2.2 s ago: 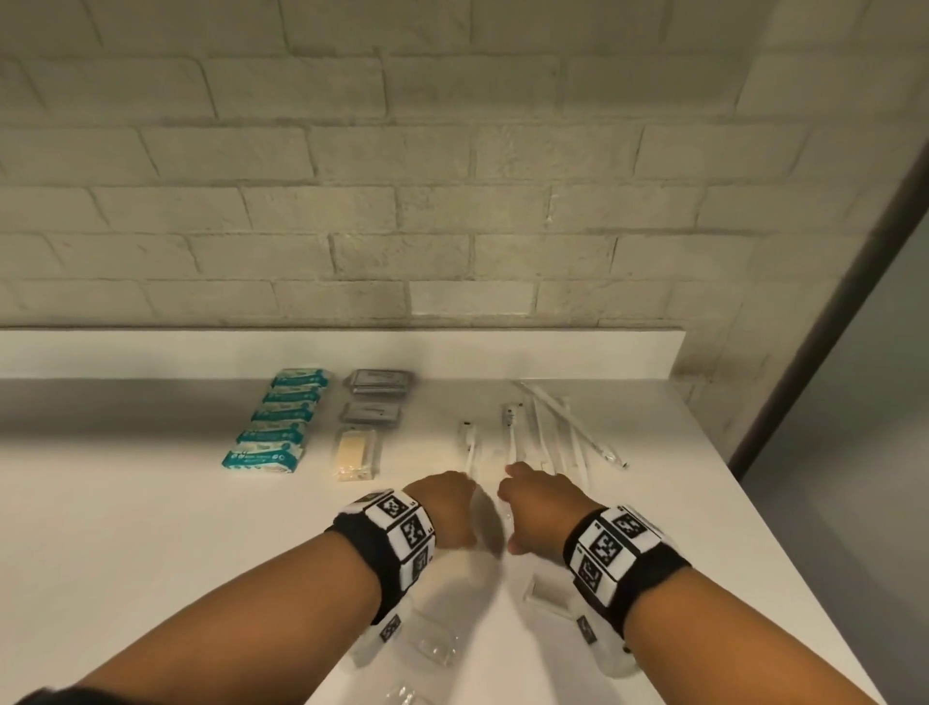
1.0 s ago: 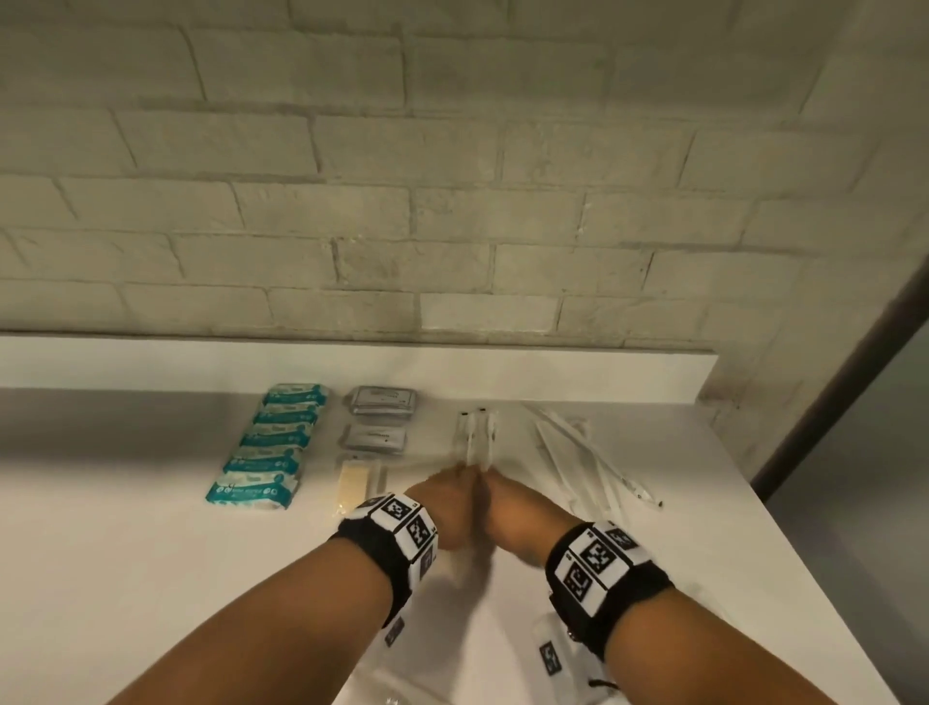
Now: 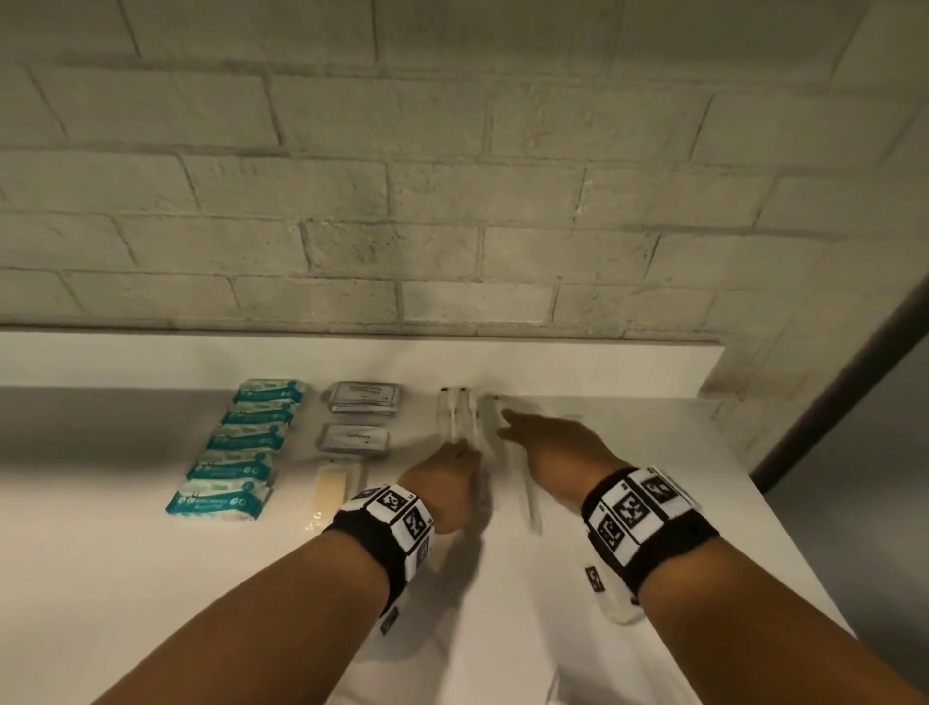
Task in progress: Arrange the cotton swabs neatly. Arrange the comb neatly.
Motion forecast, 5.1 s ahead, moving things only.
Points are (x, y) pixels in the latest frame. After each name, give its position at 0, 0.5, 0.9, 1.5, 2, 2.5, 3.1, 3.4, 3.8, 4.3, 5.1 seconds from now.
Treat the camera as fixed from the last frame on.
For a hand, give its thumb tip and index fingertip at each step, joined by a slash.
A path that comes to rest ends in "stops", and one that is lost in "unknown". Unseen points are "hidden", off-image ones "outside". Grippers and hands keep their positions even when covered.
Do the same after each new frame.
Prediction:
wrapped white toothbrush: (515, 462) (496, 454) (485, 430) stops
wrapped white toothbrush: (588, 452) (588, 452) (547, 411) (529, 455) (515, 436) (508, 439) stops
wrapped white toothbrush: (594, 468) (594, 468) (594, 468) (594, 468) (594, 468) (598, 475) (530, 451) (535, 449) (530, 436) stops
wrapped white comb: (584, 690) (584, 690) (584, 690) (584, 690) (584, 690) (584, 690) (584, 690) (584, 690) (584, 690) outside outside
left hand: (458, 491)/(471, 454) (464, 492)/(474, 455) (495, 492)/(507, 436) (511, 508)/(515, 462) (511, 508)/(515, 456) (515, 514)/(522, 463) (507, 512)/(520, 461) (510, 517)/(518, 452) (476, 644)/(483, 590) outside outside
right hand: (532, 441)/(496, 423) (508, 486)/(495, 454) (539, 419)/(544, 397) (572, 463)/(540, 442) (524, 480)/(523, 456) (602, 460)/(608, 461) (539, 441)/(536, 430) (552, 439)/(554, 434) (575, 572)/(577, 529) outside outside

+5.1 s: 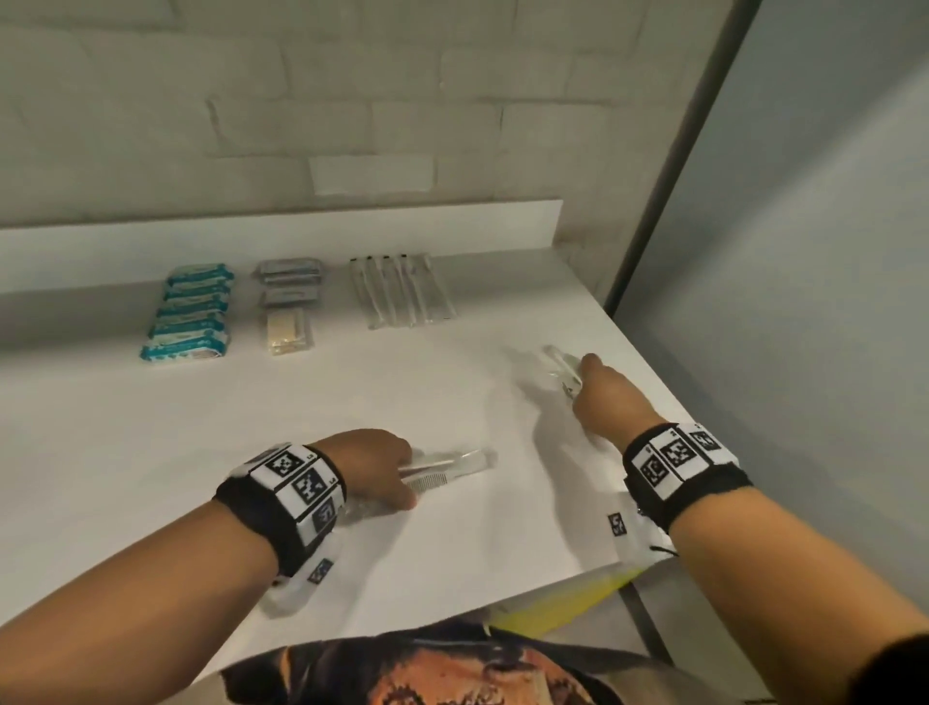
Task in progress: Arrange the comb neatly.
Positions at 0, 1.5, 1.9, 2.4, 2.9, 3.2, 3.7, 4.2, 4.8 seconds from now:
wrapped white comb: (428, 465) (522, 291) hidden hidden hidden hidden (484, 278) hidden hidden
wrapped white comb: (440, 475) (552, 283) (537, 253) (524, 264) (508, 270) (512, 263) (534, 239) stops
wrapped white comb: (569, 378) hidden (583, 313) (583, 313) (583, 313) (583, 313) (580, 298) (558, 271) (544, 247)
left hand: (416, 498)/(405, 480) (524, 283)/(539, 292) (515, 248)/(510, 263) (520, 300)/(493, 295) (487, 298)/(482, 298) (486, 296)/(482, 302) (490, 290)/(485, 281) (514, 300)/(506, 282) (511, 298)/(503, 293)
right hand: (582, 392)/(583, 375) (548, 255)/(558, 261) (550, 238)/(562, 227) (526, 285)/(523, 280) (507, 298)/(508, 294) (511, 288)/(508, 281) (544, 308)/(522, 284) (539, 299)/(523, 282) (526, 276)/(523, 259)

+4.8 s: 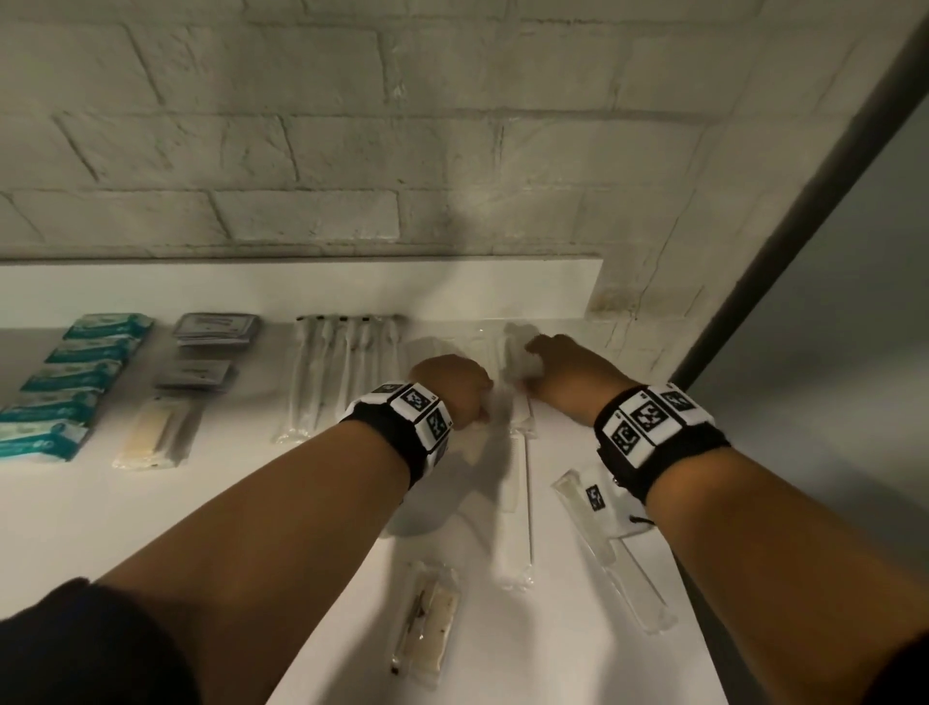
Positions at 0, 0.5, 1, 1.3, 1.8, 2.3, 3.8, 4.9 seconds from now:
wrapped white comb: hidden (474, 361) (452, 349) (449, 350) (451, 350) (452, 350) (450, 356) (432, 351)
wrapped white comb: (614, 551) (585, 452) (563, 393) (541, 380) (540, 375) hidden (570, 377) (546, 368)
wrapped white comb: (515, 509) (515, 509) (515, 509) (515, 509) (554, 484) (605, 398) (601, 392) (576, 372)
left hand: (490, 411)/(486, 394) (492, 411)/(494, 373) (521, 407)/(510, 378) (517, 403)/(511, 379) (520, 406)/(516, 370) (524, 406)/(519, 363) (531, 385)/(527, 353) (485, 397)/(485, 367)
right hand: (515, 385)/(523, 349) (572, 433)/(588, 405) (563, 411)/(560, 367) (545, 380)/(545, 349) (542, 484)/(546, 470) (596, 401)/(595, 377) (581, 379)/(563, 361) (536, 406)/(520, 404)

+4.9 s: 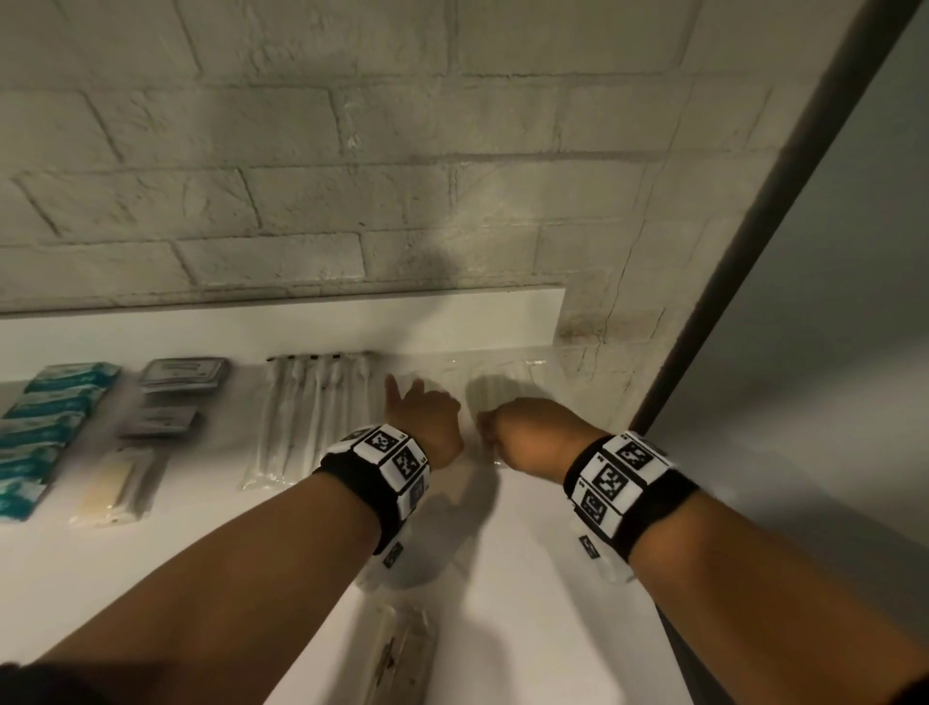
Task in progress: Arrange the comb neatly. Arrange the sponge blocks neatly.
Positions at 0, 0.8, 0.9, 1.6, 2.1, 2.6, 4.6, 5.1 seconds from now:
wrapped white comb: (402, 387) (413, 408) stops
wrapped white comb: (488, 407) (452, 407) (483, 410) stops
clear packet of cotton swabs: (398, 657) (398, 657) (398, 657) (281, 582) (62, 589) outside (86, 490) (86, 490)
left hand: (455, 431)/(456, 400) (425, 431)/(427, 398) (426, 430)/(428, 399) (199, 587)/(245, 626) outside/(1, 638) outside (55, 481)/(71, 498) unknown
right hand: (506, 437)/(491, 436) (467, 462)/(449, 466) (448, 515)/(425, 506) (287, 619)/(285, 617) (4, 600)/(40, 592) outside (123, 509)/(104, 503) (107, 528)/(120, 536)

